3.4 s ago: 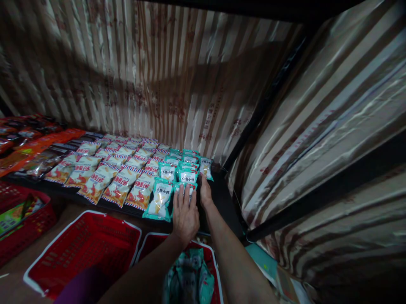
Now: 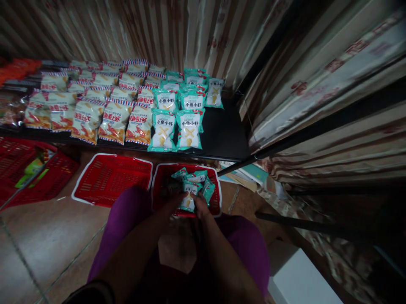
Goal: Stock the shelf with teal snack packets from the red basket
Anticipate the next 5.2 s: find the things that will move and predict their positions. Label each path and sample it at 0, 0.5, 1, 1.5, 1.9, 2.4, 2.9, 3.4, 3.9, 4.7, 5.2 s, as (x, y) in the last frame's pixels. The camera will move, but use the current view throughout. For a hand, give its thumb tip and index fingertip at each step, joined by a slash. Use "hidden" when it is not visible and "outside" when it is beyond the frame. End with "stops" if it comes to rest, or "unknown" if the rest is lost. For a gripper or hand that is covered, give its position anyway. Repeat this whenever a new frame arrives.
teal snack packet: (188, 199) (189, 204) (196, 233) (193, 257) (196, 265) (191, 262) (195, 261) (204, 248) (193, 239) (184, 214) (188, 211)
right hand: (191, 192)/(192, 190) (198, 194)/(195, 190) (209, 226)/(205, 204) (212, 236)/(212, 220) (219, 232)/(222, 219) unknown

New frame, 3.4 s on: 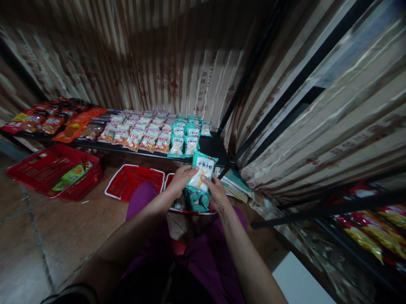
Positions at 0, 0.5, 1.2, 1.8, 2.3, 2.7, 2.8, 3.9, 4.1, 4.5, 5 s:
teal snack packet: (202, 171) (199, 172) (195, 166) (196, 169) (194, 176) (196, 174) (194, 174) (201, 171) (200, 174) (197, 177) (197, 185)
left hand: (201, 167)/(200, 170) (197, 170)/(196, 170) (195, 161)/(191, 163) (190, 158)/(183, 153) (192, 155)/(190, 157) (189, 155)/(189, 157) (189, 155)/(189, 157) (194, 152)/(194, 157) (197, 155)/(192, 161) (192, 160)/(188, 162) (197, 166)/(194, 167)
right hand: (201, 177)/(203, 171) (200, 178)/(202, 170) (197, 180)/(202, 184) (197, 184)/(202, 184) (197, 190)/(200, 189) (209, 183)/(208, 191) (208, 183)/(208, 189) (201, 191)/(198, 193) (198, 194)/(193, 194) (192, 199)/(188, 196) (213, 171)/(212, 172)

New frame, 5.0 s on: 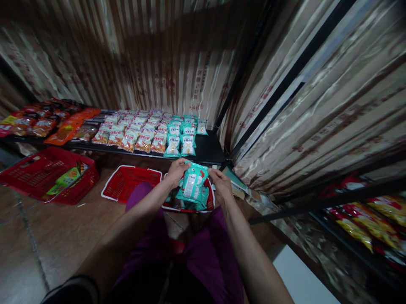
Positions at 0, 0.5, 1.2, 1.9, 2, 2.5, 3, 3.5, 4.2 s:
teal snack packet: (193, 183) (197, 184) (193, 179) (193, 180) (193, 180) (193, 182) (200, 180) (204, 177) (201, 176)
left hand: (193, 165)/(190, 166) (193, 166)/(191, 167) (191, 162)/(189, 163) (190, 160)/(187, 161) (192, 161)/(190, 162) (196, 163)/(195, 165) (192, 160)/(191, 163) (201, 187)/(200, 184) (197, 189)/(200, 179)
right hand: (209, 169)/(208, 170) (208, 166)/(208, 168) (208, 181)/(206, 182) (205, 190)/(207, 188) (205, 192)/(206, 190) (205, 195)/(199, 182) (203, 177)/(201, 175) (209, 174)/(207, 176) (212, 179)/(208, 173)

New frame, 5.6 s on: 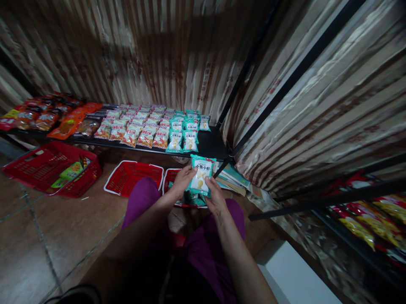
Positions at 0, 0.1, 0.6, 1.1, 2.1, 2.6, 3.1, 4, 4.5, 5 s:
teal snack packet: (202, 175) (202, 175) (202, 174) (204, 175) (197, 173) (200, 173) (211, 154) (215, 129) (211, 125) (208, 126)
left hand: (199, 169)/(199, 168) (203, 173)/(200, 166) (201, 180)/(196, 170) (196, 176)/(196, 172) (195, 171)/(194, 175) (198, 170)/(197, 175) unknown
right hand: (204, 178)/(203, 174) (204, 178)/(204, 174) (209, 174)/(205, 173) (209, 171)/(207, 171) (202, 176)/(202, 175) (205, 179)/(205, 177) (213, 159)/(213, 157) (216, 135)/(217, 134) unknown

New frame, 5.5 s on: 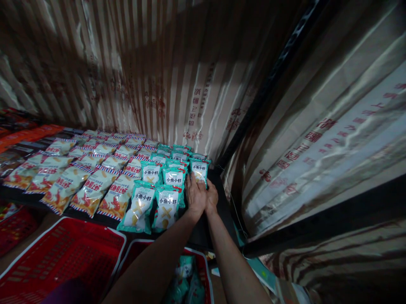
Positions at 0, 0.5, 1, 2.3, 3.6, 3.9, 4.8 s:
right hand: (201, 183)/(203, 178) (205, 181)/(206, 178) (213, 171)/(208, 171) (204, 168)/(203, 167) (209, 169)/(207, 169) (212, 171)/(204, 172) (204, 171)/(202, 171)

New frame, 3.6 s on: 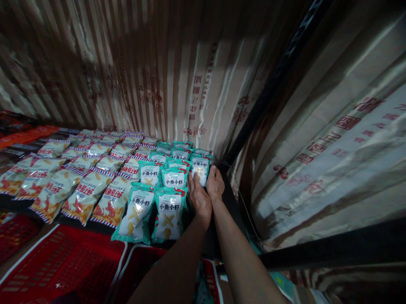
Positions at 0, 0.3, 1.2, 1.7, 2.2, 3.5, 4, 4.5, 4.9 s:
left hand: (198, 185)/(196, 174) (198, 185)/(196, 174) (200, 184)/(197, 173) (201, 185)/(197, 173) (201, 184)/(195, 173) (169, 240)/(166, 215) (167, 230)/(168, 206) stops
right hand: (214, 167)/(212, 167) (217, 169)/(208, 170) (209, 170)/(206, 169) (208, 170)/(209, 169) (208, 177)/(211, 172) unknown

